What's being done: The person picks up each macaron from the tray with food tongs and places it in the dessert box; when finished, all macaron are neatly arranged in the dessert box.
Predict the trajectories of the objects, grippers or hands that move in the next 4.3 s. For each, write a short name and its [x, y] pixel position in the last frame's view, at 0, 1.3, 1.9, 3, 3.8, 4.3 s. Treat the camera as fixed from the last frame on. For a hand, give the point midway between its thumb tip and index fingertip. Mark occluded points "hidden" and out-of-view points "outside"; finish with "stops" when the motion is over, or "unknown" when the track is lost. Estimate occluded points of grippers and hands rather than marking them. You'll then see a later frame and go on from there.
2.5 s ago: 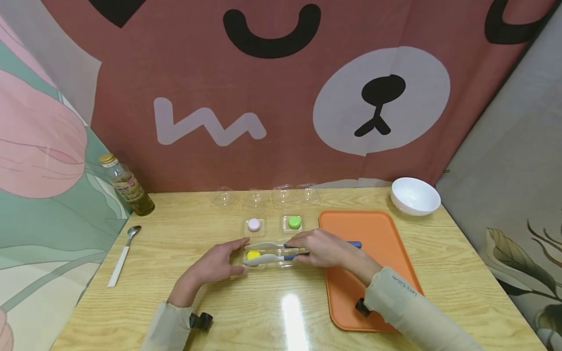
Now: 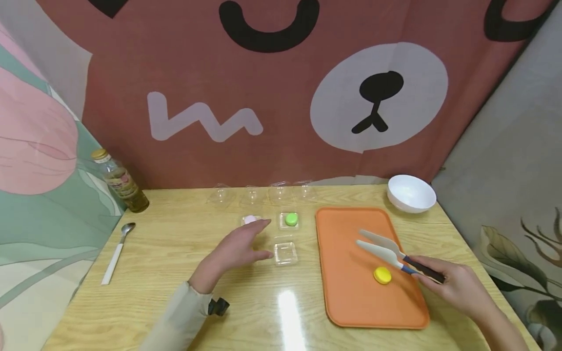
blue and grey food tongs: [421, 271] [437, 307] [434, 308] [424, 280] [391, 256] [369, 249]
yellow macaron: [382, 275] [382, 275] [384, 274] [377, 253] [343, 235] [322, 233]
left hand: [273, 238] [287, 248] stops
right hand: [414, 269] [424, 305] [422, 306] [418, 279] [382, 254] [360, 247]

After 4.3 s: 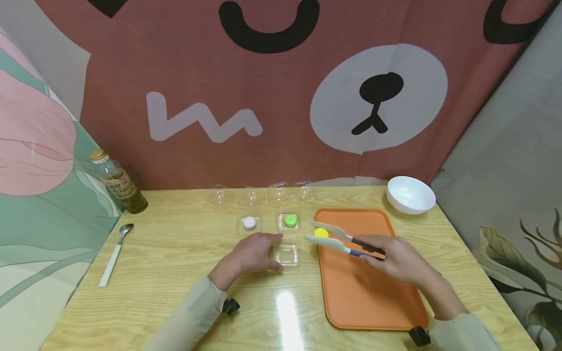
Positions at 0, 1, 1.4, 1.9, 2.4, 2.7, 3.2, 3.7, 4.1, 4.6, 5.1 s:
blue and grey food tongs: [369, 251] [343, 256] [341, 257] [340, 260] [339, 260] [339, 260] [339, 260] [340, 259] [343, 256] [364, 245] [395, 241]
yellow macaron: [321, 234] [297, 245] [296, 248] [295, 252] [295, 253] [294, 253] [294, 253] [295, 253] [290, 252] stops
right hand: [359, 249] [335, 256] [333, 257] [331, 259] [329, 262] [329, 262] [330, 261] [331, 268] [334, 264] [354, 252] [387, 239]

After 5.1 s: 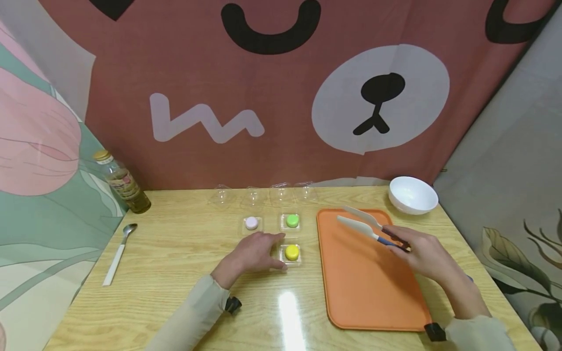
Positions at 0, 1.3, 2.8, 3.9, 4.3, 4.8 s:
blue and grey food tongs: [397, 241] [449, 259] [448, 268] stops
left hand: [288, 252] [288, 252] [288, 251] [281, 219] [283, 215] [289, 216]
right hand: [389, 239] [446, 256] [440, 261] [364, 198] [339, 186] [328, 187]

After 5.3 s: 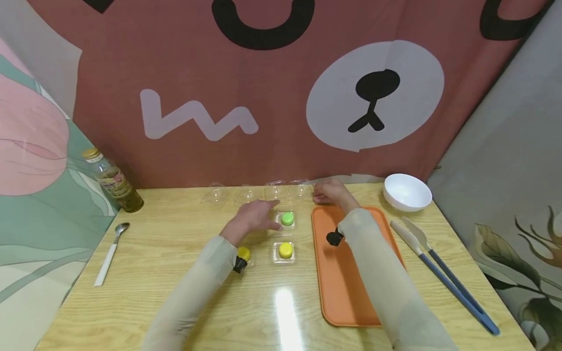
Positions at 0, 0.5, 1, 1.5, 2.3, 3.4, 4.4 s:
clear plastic dome lid: [302, 189] [302, 189] [301, 188] [302, 187] [299, 179] [294, 189] [289, 189]
left hand: [283, 215] [282, 215] [282, 216] [283, 215] [283, 216] [283, 215] [281, 192]
right hand: [316, 187] [312, 189] [313, 188] [315, 187] [315, 178] [310, 189] [304, 188]

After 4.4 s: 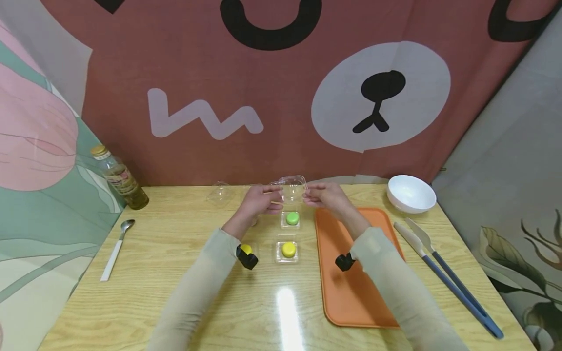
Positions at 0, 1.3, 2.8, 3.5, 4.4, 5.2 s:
clear plastic dome lid: [293, 189] [291, 184] [289, 197] [290, 198] [291, 214] [291, 216]
left hand: [285, 192] [279, 185] [283, 197] [284, 198] [286, 214] [285, 215]
right hand: [308, 188] [306, 181] [297, 196] [297, 198] [298, 214] [298, 215]

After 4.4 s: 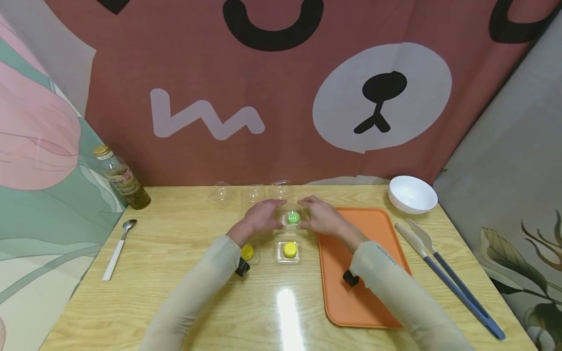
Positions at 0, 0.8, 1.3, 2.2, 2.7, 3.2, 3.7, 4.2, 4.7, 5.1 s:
left hand: [288, 214] [286, 216] [286, 217] [280, 224] [283, 241] [284, 248] stops
right hand: [299, 214] [299, 215] [299, 216] [298, 186] [303, 182] [299, 186] [295, 191] [293, 192] [294, 190] [301, 186]

